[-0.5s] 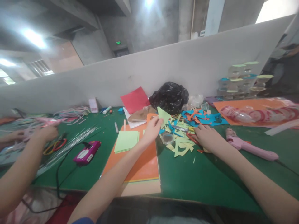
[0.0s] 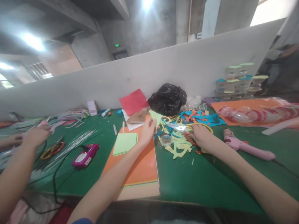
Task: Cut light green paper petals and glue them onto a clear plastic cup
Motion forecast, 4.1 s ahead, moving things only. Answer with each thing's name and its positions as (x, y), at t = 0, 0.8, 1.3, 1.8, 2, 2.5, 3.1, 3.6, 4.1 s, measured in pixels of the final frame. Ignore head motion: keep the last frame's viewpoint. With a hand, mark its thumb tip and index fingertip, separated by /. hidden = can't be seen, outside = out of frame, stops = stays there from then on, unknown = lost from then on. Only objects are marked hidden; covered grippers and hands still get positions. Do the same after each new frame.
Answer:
folded light green paper: (156, 117) (156, 115) (155, 114) (160, 115) (161, 115) (163, 115) (164, 117) (166, 117) (166, 116)
left hand: (158, 118)/(156, 123) (160, 120)/(158, 125) (159, 117)/(158, 124) (164, 119)/(161, 126) (163, 119)/(161, 126) (166, 121)/(162, 129) (165, 124)/(161, 132) stops
right hand: (190, 133)/(191, 131) (179, 138)/(187, 137) (179, 136)/(186, 136) (177, 137)/(183, 139) (177, 137)/(183, 140) (176, 141)/(185, 140) (175, 141)/(184, 140) (175, 141)/(183, 141) (176, 139)/(184, 140)

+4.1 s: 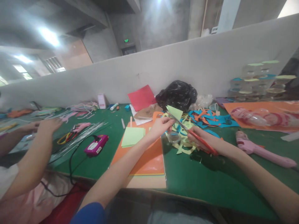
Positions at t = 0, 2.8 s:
left hand: (176, 120)/(171, 129) (167, 113)/(166, 115)

